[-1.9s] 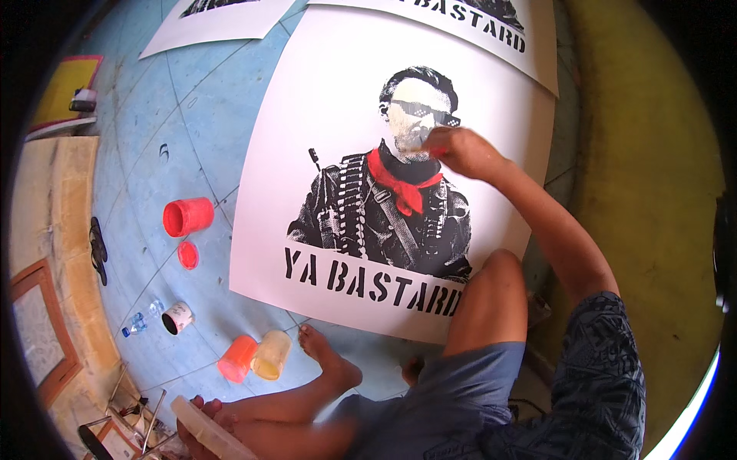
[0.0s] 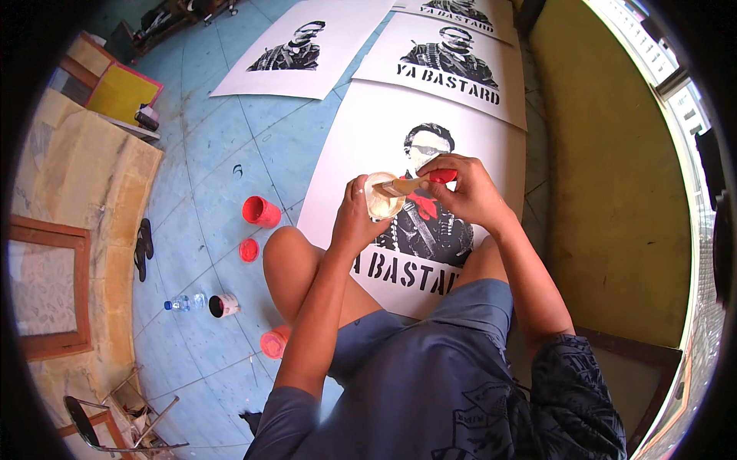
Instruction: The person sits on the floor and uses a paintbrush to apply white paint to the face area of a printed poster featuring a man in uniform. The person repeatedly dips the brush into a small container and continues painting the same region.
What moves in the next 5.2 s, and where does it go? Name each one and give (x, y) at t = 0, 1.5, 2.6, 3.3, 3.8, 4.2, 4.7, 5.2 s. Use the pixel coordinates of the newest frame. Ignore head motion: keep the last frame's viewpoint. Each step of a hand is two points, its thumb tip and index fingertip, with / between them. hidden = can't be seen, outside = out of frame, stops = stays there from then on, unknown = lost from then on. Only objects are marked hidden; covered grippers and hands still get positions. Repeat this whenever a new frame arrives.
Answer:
paintbrush with red-tipped handle: (416, 183) (411, 196) (414, 193) (434, 190) (467, 129) (450, 128) (448, 132) (446, 134)
clear plastic tub of cream paint: (381, 197) (377, 187) (374, 188) (377, 192) (346, 213) (317, 265) (327, 265) (328, 269)
left hand: (389, 217)/(366, 176) (385, 208)/(358, 169) (382, 208)/(358, 170) (387, 209)/(357, 174) (363, 234)/(325, 196) (342, 287)/(287, 247) (351, 305)/(301, 245) (351, 308)/(304, 250)
right hand: (428, 187)/(424, 176) (422, 210)/(418, 195) (423, 196)/(424, 187) (465, 188)/(455, 189) (471, 131)/(470, 125) (454, 127)/(451, 124) (452, 131)/(449, 128) (451, 134)/(447, 130)

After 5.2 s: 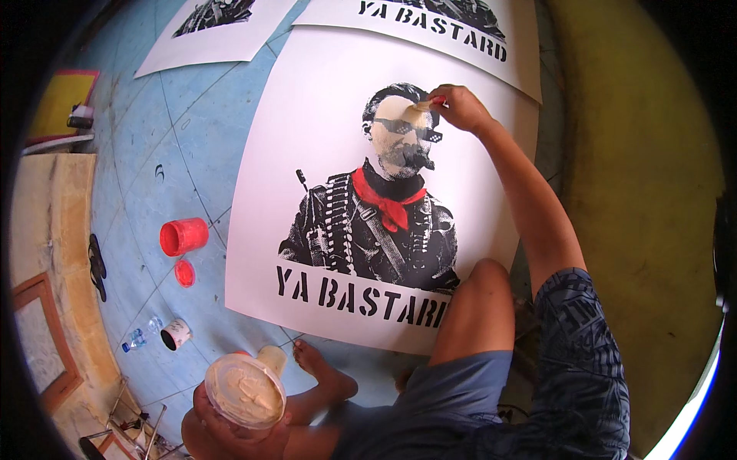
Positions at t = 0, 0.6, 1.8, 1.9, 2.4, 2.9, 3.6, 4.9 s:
paintbrush with red-tipped handle: (427, 105) (424, 122) (401, 138) (416, 109) (419, 111) (429, 123) (424, 156) (422, 152)
clear plastic tub of cream paint: (244, 393) (237, 398) (227, 402) stops
left hand: (284, 428)/(206, 386) (283, 417)/(201, 386) (254, 410)/(188, 386) (256, 408)/(189, 385) (260, 410)/(188, 390) (259, 410)/(184, 390) (257, 418)/(183, 391) (249, 419)/(184, 397)
right hand: (434, 106)/(428, 99) (432, 126)/(428, 120) (409, 133)/(408, 127) (420, 108)/(418, 101) (426, 111)/(422, 102) (438, 126)/(434, 118) (432, 158)/(431, 151) (426, 148)/(424, 140)

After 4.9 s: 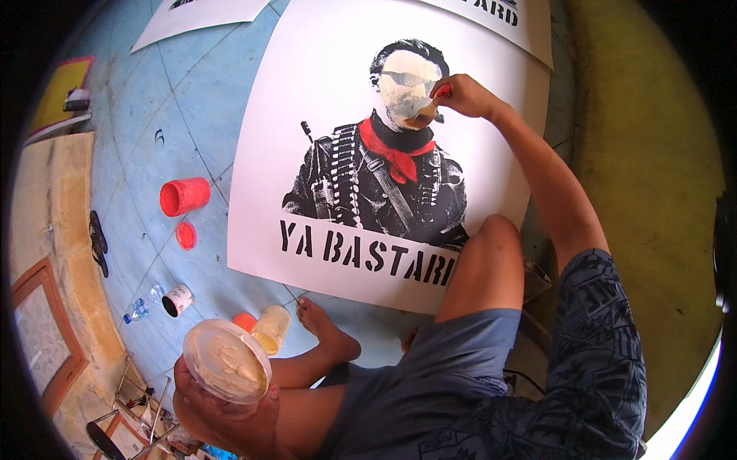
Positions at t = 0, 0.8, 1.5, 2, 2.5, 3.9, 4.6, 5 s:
paintbrush with red-tipped handle: (432, 106) (414, 96) (411, 80) (415, 94) (408, 84) (412, 87) (405, 92) (406, 106)
left hand: (249, 378)/(180, 355) (251, 378)/(182, 358) (258, 378)/(182, 356) (250, 378)/(180, 359) (254, 378)/(179, 358) (259, 385)/(179, 362) (275, 398)/(180, 367) (257, 391)/(176, 371)
right hand: (436, 102)/(434, 95) (419, 88)/(417, 84) (420, 68)/(421, 71) (416, 85)/(419, 88) (413, 75)/(418, 77) (418, 76)/(423, 82) (411, 83)/(416, 90) (412, 96)/(416, 98)

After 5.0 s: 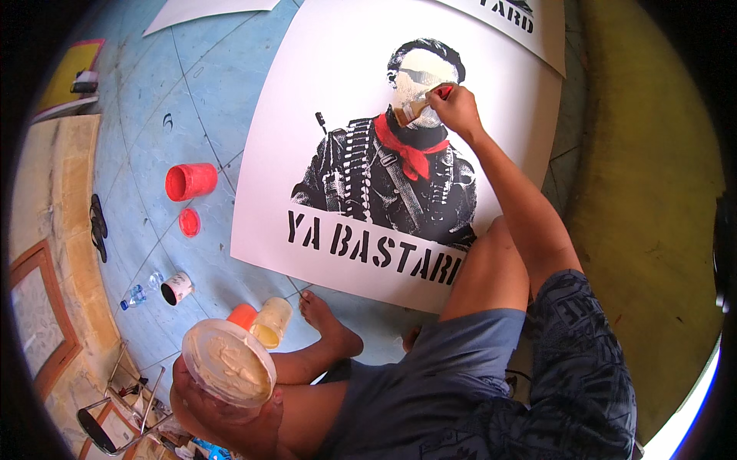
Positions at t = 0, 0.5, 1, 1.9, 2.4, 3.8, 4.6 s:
paintbrush with red-tipped handle: (421, 103) (426, 111) (412, 87) (428, 96) (432, 99) (417, 67) (432, 69)
left hand: (263, 384)/(176, 360) (257, 382)/(181, 356) (259, 379)/(181, 358) (254, 381)/(178, 351) (246, 370)/(175, 350) (276, 371)/(187, 348) (267, 363)/(185, 341)
right hand: (428, 94)/(432, 97) (428, 106)/(429, 103) (412, 79)/(417, 76) (432, 89)/(434, 87) (435, 98)/(436, 93) (419, 57)/(422, 54) (445, 63)/(446, 69)

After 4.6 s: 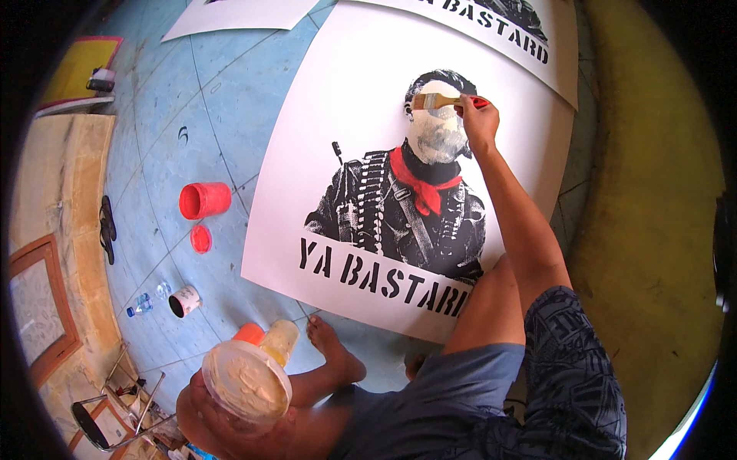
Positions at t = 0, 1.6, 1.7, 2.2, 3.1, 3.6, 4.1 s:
paintbrush with red-tipped handle: (448, 101) (454, 322) (454, 301) (487, 245) (441, 108) stops
clear plastic tub of cream paint: (246, 383) (365, 244) (359, 233) (360, 220) (283, 371) (283, 378) (286, 379)
left hand: (279, 391)/(201, 369) (382, 269)/(317, 211) (383, 263)/(311, 198) (387, 256)/(309, 189) (312, 395)/(241, 355) (331, 415)/(235, 367) (340, 416)/(239, 370)
right hand: (461, 96)/(461, 102) (483, 334)/(488, 310) (486, 311)/(491, 288) (541, 267)/(530, 241) (450, 114)/(452, 109) (448, 115)/(450, 111) (451, 109)/(452, 106)

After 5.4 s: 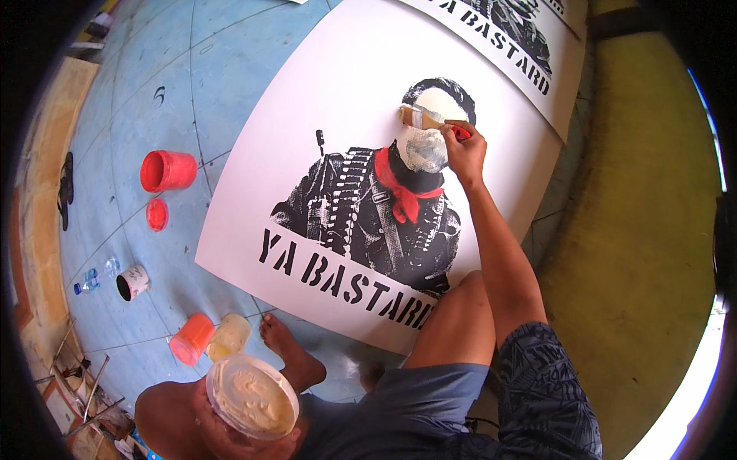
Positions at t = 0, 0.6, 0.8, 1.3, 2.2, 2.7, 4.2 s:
paintbrush with red-tipped handle: (434, 123) (440, 113) (435, 115) (439, 113) (443, 122) (447, 121) (456, 122)
clear plastic tub of cream paint: (252, 397) (251, 396) (251, 396) (252, 397) (247, 399) (199, 213) (225, 94)
left hand: (306, 438)/(195, 380) (298, 438)/(196, 379) (304, 441)/(196, 381) (307, 441)/(197, 384) (304, 433)/(196, 379) (216, 246)/(172, 189) (244, 92)/(214, 98)
right hand: (445, 126)/(446, 123) (450, 116)/(453, 113) (445, 117)/(447, 114) (448, 118)/(451, 115) (453, 122)/(455, 120) (464, 120)/(462, 122) (471, 134)/(470, 134)

